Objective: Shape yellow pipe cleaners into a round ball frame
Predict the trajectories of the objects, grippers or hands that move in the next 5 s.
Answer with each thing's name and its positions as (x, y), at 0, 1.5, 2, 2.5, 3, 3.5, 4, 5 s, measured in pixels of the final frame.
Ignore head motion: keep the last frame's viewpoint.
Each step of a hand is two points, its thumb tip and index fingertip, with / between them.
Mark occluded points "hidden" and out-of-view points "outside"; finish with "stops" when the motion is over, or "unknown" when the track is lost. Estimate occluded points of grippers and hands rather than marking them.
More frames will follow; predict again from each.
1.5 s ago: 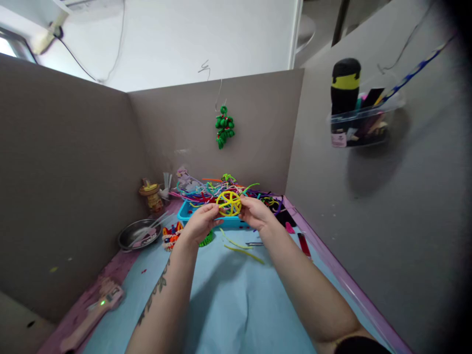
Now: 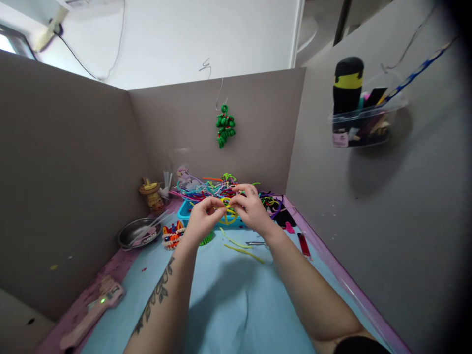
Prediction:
yellow pipe cleaner ball frame: (229, 209) (231, 203) (230, 203) (223, 197) (227, 208) (225, 213) stops
left hand: (225, 210)/(223, 208) (221, 207)/(213, 191) (221, 202)/(221, 207) (214, 200)/(214, 203) (220, 205)/(222, 195) (220, 205)/(220, 202) (223, 210)/(222, 208) (215, 205)/(220, 200)
right hand: (234, 204)/(229, 206) (240, 199)/(244, 195) (239, 199)/(242, 195) (234, 202)/(234, 202) (236, 205)/(239, 207) (233, 209)/(232, 210) (229, 210)/(231, 214) (230, 212)/(236, 218)

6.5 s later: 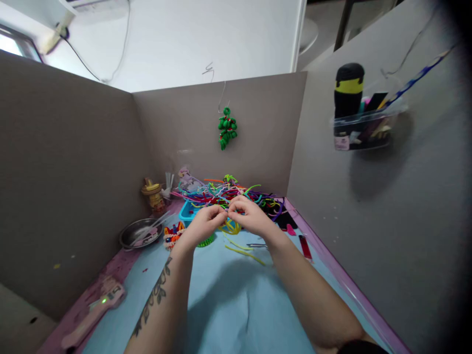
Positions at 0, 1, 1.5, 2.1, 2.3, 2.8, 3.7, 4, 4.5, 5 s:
left hand: (227, 215)/(223, 224) (229, 214)/(230, 217) (228, 214)/(234, 216) (233, 214)/(235, 217) (232, 212)/(236, 215) (232, 217)/(231, 219) stops
right hand: (230, 214)/(232, 218) (230, 212)/(231, 215) (233, 211)/(235, 215) (234, 210)/(233, 213) (234, 209)/(235, 213) (234, 213)/(234, 215) (234, 213)/(234, 216) (234, 212)/(233, 215) (234, 211)/(234, 215) (236, 204)/(237, 209)

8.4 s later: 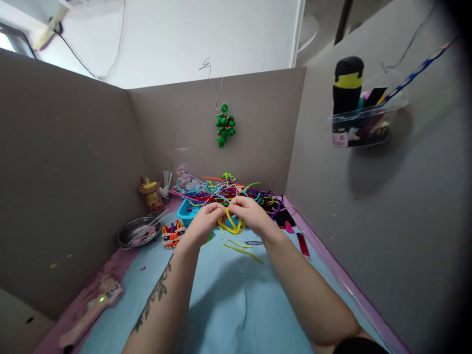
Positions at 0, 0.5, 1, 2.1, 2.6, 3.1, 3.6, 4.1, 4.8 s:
yellow pipe cleaner ball frame: (231, 221) (231, 221) (229, 223) (226, 207) (223, 212) (224, 210) (223, 211) (223, 207) (235, 198)
left hand: (227, 212)/(226, 216) (227, 210)/(226, 215) (228, 213)/(225, 217) (218, 203)/(216, 199) (215, 203)/(213, 199) (216, 203)/(213, 199) (218, 203)/(214, 201) (214, 200)/(211, 198) (225, 202)/(227, 202)
right hand: (230, 209)/(232, 212) (229, 209)/(231, 213) (228, 210)/(232, 214) (236, 197)/(233, 197) (233, 209)/(232, 212) (234, 208)/(232, 207) (233, 215)/(234, 208) (235, 202)/(232, 195) (247, 197)/(245, 188)

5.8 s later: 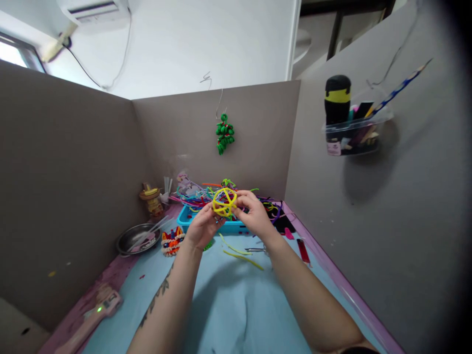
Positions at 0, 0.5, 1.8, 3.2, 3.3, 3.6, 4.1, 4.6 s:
yellow pipe cleaner ball frame: (225, 203) (226, 209) (231, 236) (231, 230) (230, 230) (230, 230) (229, 217) (228, 210)
left hand: (215, 211)/(218, 205) (222, 213)/(221, 215) (232, 227)/(228, 236) (228, 221)/(227, 228) (228, 222)/(227, 229) (229, 221)/(227, 229) (213, 205)/(222, 208) (220, 212)/(220, 216)
right hand: (233, 208)/(234, 208) (239, 206)/(233, 202) (233, 228)/(235, 231) (230, 220)/(235, 224) (230, 221)/(233, 225) (228, 220)/(235, 225) (233, 210)/(232, 211) (237, 205)/(234, 205)

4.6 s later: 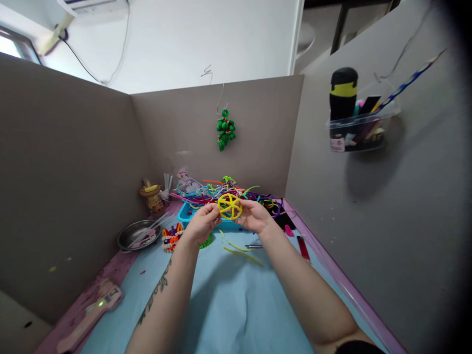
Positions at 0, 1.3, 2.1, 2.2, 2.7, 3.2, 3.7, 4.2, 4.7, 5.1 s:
yellow pipe cleaner ball frame: (229, 206) (229, 208) (225, 201) (225, 204) (224, 205) (220, 205) stops
left hand: (221, 209)/(220, 212) (219, 208)/(218, 214) (216, 205)/(217, 209) (214, 204)/(217, 207) (215, 204)/(214, 207) (212, 203)/(218, 200) (207, 197)/(216, 190) stops
right hand: (238, 202)/(235, 201) (237, 205)/(235, 201) (234, 205)/(236, 205) (234, 207)/(238, 207) (232, 205)/(232, 191) (227, 207)/(231, 192) stops

